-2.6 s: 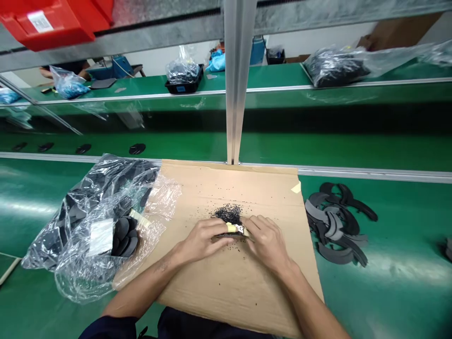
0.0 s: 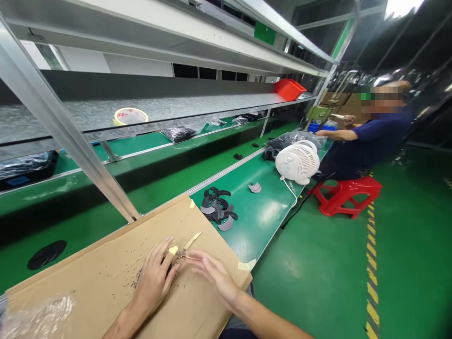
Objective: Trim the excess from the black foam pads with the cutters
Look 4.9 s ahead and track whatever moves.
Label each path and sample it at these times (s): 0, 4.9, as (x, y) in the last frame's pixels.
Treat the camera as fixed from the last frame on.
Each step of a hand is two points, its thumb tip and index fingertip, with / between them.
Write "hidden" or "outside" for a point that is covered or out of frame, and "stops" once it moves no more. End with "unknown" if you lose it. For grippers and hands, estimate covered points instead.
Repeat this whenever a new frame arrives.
left hand: (178, 262)/(181, 246) (353, 135)/(349, 136)
right hand: (202, 252)/(187, 251) (354, 133)/(351, 133)

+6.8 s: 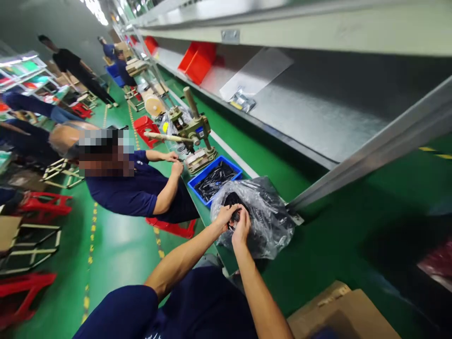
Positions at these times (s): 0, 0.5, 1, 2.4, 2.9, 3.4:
bunch of black plastic strips: (234, 217) (224, 214) (196, 222) (57, 172) (97, 115) (146, 96)
left hand: (235, 205)/(237, 208) (228, 199)/(230, 202) (211, 203)/(213, 212) (65, 176)/(75, 184) (109, 121)/(113, 127) (154, 101)/(155, 103)
right hand: (238, 208)/(238, 206) (239, 203)/(238, 202) (229, 210)/(227, 208) (61, 171)/(66, 174) unknown

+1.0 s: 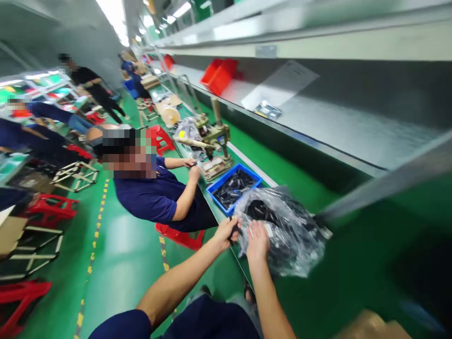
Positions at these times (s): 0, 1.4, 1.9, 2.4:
bunch of black plastic strips: (232, 231) (80, 174) (119, 122) (164, 106)
left hand: (239, 212)/(240, 221) (85, 178)/(93, 186) (129, 127)/(131, 133) (171, 111)/(171, 112)
right hand: (256, 220)/(252, 218) (84, 173)/(88, 176) unknown

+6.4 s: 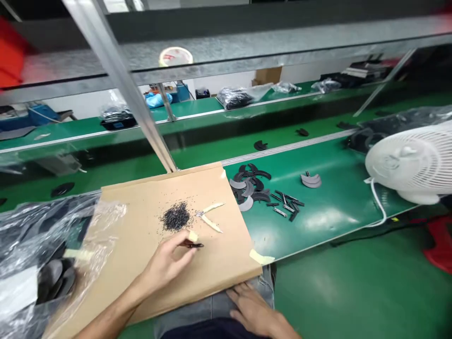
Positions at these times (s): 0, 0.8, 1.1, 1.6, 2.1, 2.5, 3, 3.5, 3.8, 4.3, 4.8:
black plastic strip: (195, 245) (187, 253) (184, 247) (188, 227) (175, 213) (155, 203) (191, 226) (189, 225) (190, 224) (189, 218) (193, 224)
curved black foam pad: hidden hidden (222, 217) (193, 220) (187, 205) (174, 193) (201, 219) (199, 222) (199, 220) (205, 210) (203, 213)
left hand: (197, 247)/(198, 247) (192, 254)/(190, 254) (188, 248)/(187, 246) (193, 228)/(192, 224) (182, 214)/(180, 206) (165, 201)/(162, 196) (194, 225)/(194, 223) (188, 220)/(192, 214) (193, 223)/(191, 215) (187, 218)/(192, 218) (192, 222)/(198, 229)
right hand: (229, 330)/(228, 315) (253, 196)/(256, 193) (224, 221)/(224, 214) (193, 218)/(194, 224) (184, 208)/(178, 208) (170, 196)/(166, 197) (197, 224)/(194, 225) (197, 227)/(193, 225) (197, 225)/(193, 223) (203, 213)/(208, 213) (201, 213)/(197, 211)

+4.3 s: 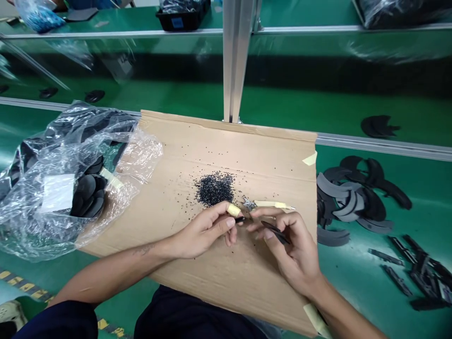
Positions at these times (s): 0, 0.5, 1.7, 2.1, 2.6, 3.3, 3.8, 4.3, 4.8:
black plastic strip: (239, 219) (241, 232) (240, 238) (242, 240) (244, 242) (243, 242) (245, 244) (246, 245) (241, 244)
curved black foam pad: (273, 225) (272, 234) (263, 252) (261, 252) (262, 247) (260, 250) (260, 254) (259, 254) (262, 257)
left hand: (238, 221)/(241, 220) (242, 231)/(246, 242) (240, 240)/(239, 245) (245, 241)/(237, 243) (245, 242)/(241, 248) (240, 244)/(245, 246) (247, 246)/(241, 248) (248, 246)/(244, 248) (244, 245)/(241, 251)
right hand: (267, 227)/(276, 234) (267, 233)/(256, 218) (243, 240)/(245, 251) (242, 237)/(242, 253) (245, 236)/(247, 250) (244, 235)/(247, 255) (246, 238)/(248, 257) (247, 242)/(250, 256) (249, 243)/(256, 257)

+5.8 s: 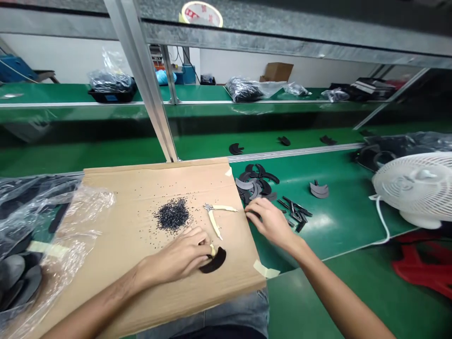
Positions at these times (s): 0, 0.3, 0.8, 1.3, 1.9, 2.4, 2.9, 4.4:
yellow-handled cutters: (216, 216) (210, 220) (268, 258) (322, 273) (281, 268) (232, 242) (255, 234) (244, 243)
black plastic strip: hidden hidden hidden hidden (219, 244) (207, 217) (199, 196) (216, 239)
curved black foam pad: (215, 261) (203, 258) (203, 258) (203, 258) (213, 248) (215, 244) (216, 195) (213, 256)
left hand: (206, 254)/(206, 262) (207, 247)/(206, 256) (251, 245)/(250, 246) (260, 226)/(256, 220) (215, 246)/(226, 245) (195, 257)/(208, 256) (193, 211)/(196, 214) (205, 239)/(216, 237)
right hand: (246, 211)/(243, 212) (212, 230)/(216, 213) (293, 284)/(268, 241) (330, 277)/(310, 243) (265, 260)/(265, 262) (221, 234)/(215, 236) (235, 227)/(239, 232) (262, 218)/(244, 232)

